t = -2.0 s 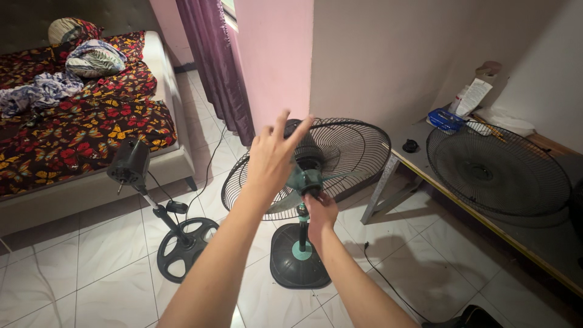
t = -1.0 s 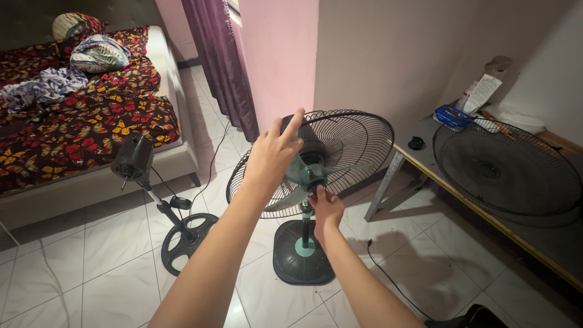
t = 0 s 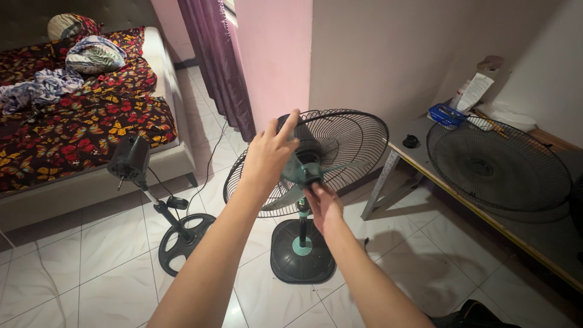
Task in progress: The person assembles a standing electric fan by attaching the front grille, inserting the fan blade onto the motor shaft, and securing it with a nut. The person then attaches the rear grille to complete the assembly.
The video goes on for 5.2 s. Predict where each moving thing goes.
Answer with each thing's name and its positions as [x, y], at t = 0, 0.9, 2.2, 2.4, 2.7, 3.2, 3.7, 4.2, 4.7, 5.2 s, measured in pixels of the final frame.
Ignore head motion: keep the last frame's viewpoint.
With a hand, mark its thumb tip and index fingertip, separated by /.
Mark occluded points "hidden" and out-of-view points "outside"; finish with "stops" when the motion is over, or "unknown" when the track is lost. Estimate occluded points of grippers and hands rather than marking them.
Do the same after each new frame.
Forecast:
left hand: [276, 161]/[294, 144] [279, 160]/[294, 144] [281, 159]/[296, 143] [282, 158]/[297, 143] [284, 157]/[297, 142] stops

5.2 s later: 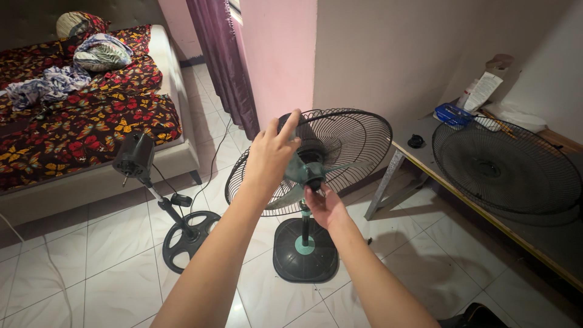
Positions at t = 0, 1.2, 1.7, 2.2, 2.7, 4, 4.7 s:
left hand: [284, 156]/[296, 142] [285, 154]/[294, 142] [285, 155]/[291, 146] [284, 155]/[290, 148] [283, 156]/[288, 149] [285, 154]/[291, 148] [279, 156]/[286, 149]
right hand: [323, 183]/[309, 190] [322, 181]/[304, 192] [317, 182]/[309, 190] [313, 185]/[305, 192] [308, 186]/[307, 191] [307, 189]/[305, 194] [302, 189]/[302, 198]

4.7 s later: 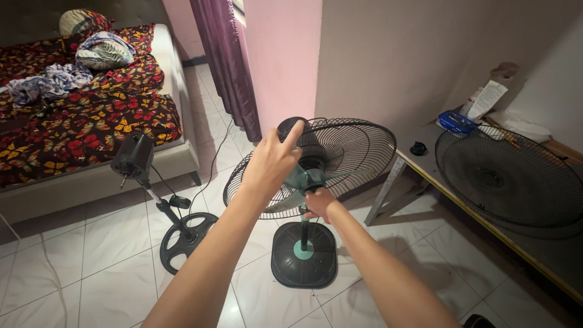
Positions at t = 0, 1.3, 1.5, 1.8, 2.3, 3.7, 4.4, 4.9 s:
right hand: [306, 193]/[306, 202] [307, 194]/[308, 201] [306, 194]/[307, 206] [306, 195]/[310, 206] [313, 193]/[315, 195] [312, 195]/[315, 199] [315, 199]/[317, 203] [328, 192]/[316, 201]

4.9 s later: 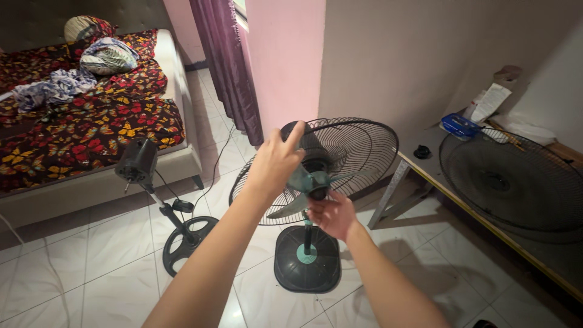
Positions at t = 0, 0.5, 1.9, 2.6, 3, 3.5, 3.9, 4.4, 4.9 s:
black fan blade nut: [319, 192] [319, 191] [287, 199] stops
round black wire front grille: [512, 179] [512, 179] [512, 179] [512, 179] [512, 179] [505, 171] [506, 158] [528, 138] [549, 189]
left hand: [286, 162]/[298, 153] [291, 159]/[297, 152] [419, 251]/[415, 232] [441, 207]/[441, 198] [455, 184]/[452, 180] [453, 175]/[451, 171] [442, 173]/[436, 167] [456, 167]/[446, 164] [449, 194]/[450, 189]
right hand: [328, 192]/[316, 201] [328, 191]/[318, 198] [509, 299]/[523, 284] [515, 237]/[522, 232] [505, 231]/[517, 241] [476, 224]/[476, 222] [474, 212]/[484, 216] [502, 214]/[516, 208] [507, 268]/[482, 257]

